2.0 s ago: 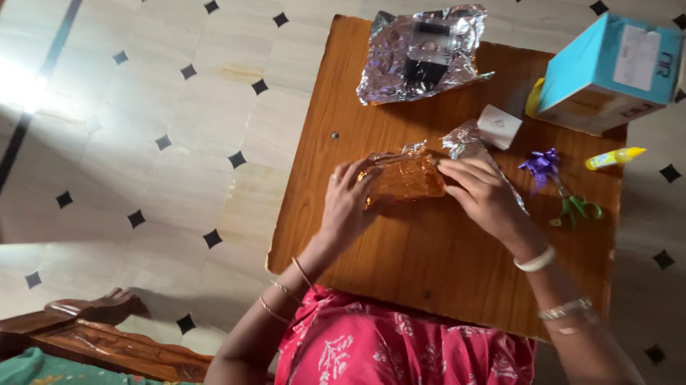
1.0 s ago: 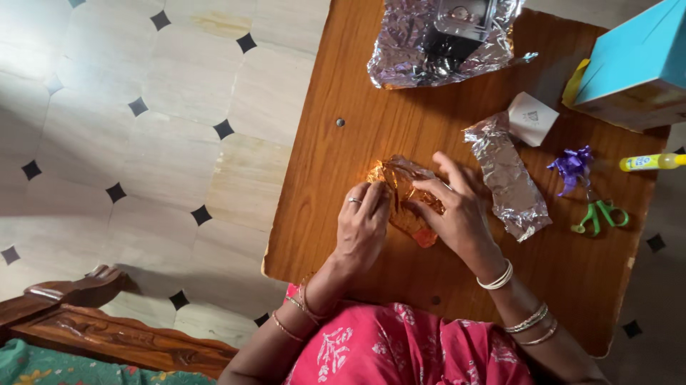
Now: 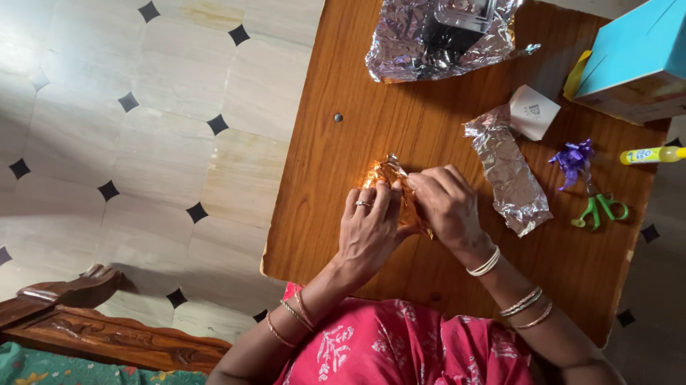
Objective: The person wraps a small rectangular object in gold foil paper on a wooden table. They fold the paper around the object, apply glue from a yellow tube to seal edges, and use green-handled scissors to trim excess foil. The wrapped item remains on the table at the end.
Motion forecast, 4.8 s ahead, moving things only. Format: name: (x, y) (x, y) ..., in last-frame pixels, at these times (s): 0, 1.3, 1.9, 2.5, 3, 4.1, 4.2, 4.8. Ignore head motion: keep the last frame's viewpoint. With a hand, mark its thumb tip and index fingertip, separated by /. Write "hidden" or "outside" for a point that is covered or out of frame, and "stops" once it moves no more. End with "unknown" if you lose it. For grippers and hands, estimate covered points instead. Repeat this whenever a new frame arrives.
gold foil-wrapped packet: (402, 200) (397, 199) (390, 179) (407, 177) (416, 176) (401, 176) stops
left hand: (417, 228)/(394, 182) (376, 192)/(382, 175) (352, 194)/(356, 145) (386, 167)/(383, 158) (392, 159)/(394, 128) (376, 203)/(361, 143) (362, 196)/(341, 148) (377, 160)/(367, 136)
right hand: (411, 184)/(411, 173) (394, 216)/(407, 178) (393, 207)/(402, 174) (420, 160)/(414, 169) (425, 131)/(435, 164) (409, 200)/(401, 174) (412, 200)/(404, 174) (398, 202)/(404, 174)

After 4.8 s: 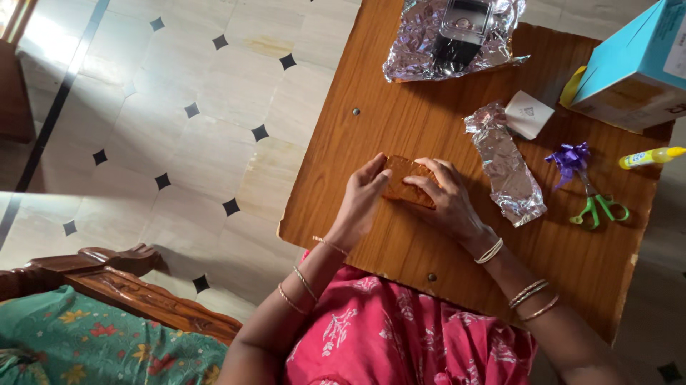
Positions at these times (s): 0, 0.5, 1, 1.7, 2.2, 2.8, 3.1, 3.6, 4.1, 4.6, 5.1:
gold foil-wrapped packet: (406, 181) (405, 181) (405, 180) (406, 172) (437, 157) (435, 158) (425, 145) (435, 157) (435, 186) (430, 202) (426, 206)
left hand: (388, 170)/(382, 154) (394, 172)/(384, 145) (397, 174)/(389, 148) (401, 170)/(404, 159) (398, 164)/(399, 149) (401, 165)/(398, 149) (390, 160)/(386, 146) (405, 171)/(397, 156) (395, 193)/(395, 188) (387, 209)/(401, 199) (395, 206)/(407, 196)
right hand: (404, 203)/(409, 177) (395, 212)/(412, 177) (394, 199)/(413, 178) (406, 190)/(410, 165) (423, 199)/(408, 192) (431, 176)/(421, 174) (487, 171)/(483, 164) (439, 173)/(436, 160) (439, 186)/(434, 170) (465, 215)/(434, 186) (413, 177)/(413, 168)

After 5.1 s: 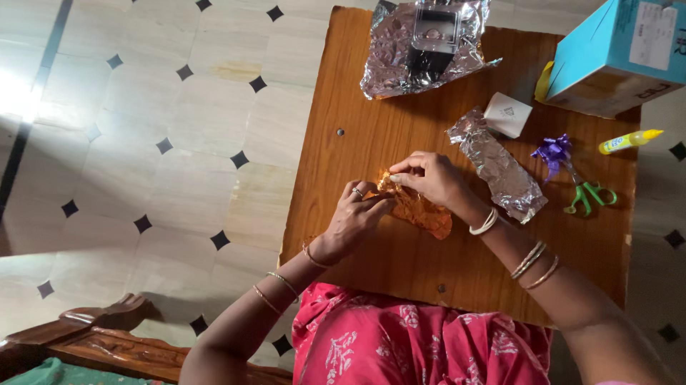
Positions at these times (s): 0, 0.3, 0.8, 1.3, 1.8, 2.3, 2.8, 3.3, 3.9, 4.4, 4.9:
gold foil-wrapped packet: (413, 207) (397, 202) (396, 197) (410, 209) (410, 212) (402, 206) (402, 208) stops
yellow glue tube: (629, 141) (629, 141) (629, 141) (629, 141) (616, 149) (428, 192) (405, 173) (402, 169) (402, 173) (412, 178) (432, 188)
left hand: (383, 211)/(393, 201) (383, 207)/(394, 189) (382, 194)/(390, 183) (382, 194)/(380, 172) (384, 197)/(389, 185) (383, 199)/(382, 177) (385, 201)/(381, 188) (387, 204)/(382, 187) stops
right hand: (395, 179)/(394, 169) (394, 178)/(398, 176) (400, 196)/(395, 181) (566, 177)/(574, 173) (599, 148)/(615, 138) (432, 218)/(436, 195) (416, 201)/(419, 183) (414, 199)/(417, 181) (413, 202)/(414, 185) (422, 207)/(424, 190) (440, 215)/(441, 199)

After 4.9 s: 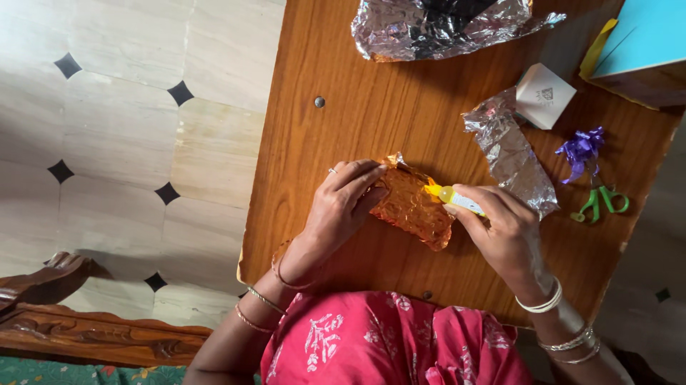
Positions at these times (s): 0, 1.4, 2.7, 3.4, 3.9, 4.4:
yellow glue tube: (458, 199) (460, 203) (663, 169) (663, 169) (648, 155) (442, 114)
right hand: (451, 207)/(458, 187) (447, 209)/(456, 189) (666, 183)/outside (479, 187)/(502, 166) (638, 162)/(657, 151) (437, 119)/(443, 89)

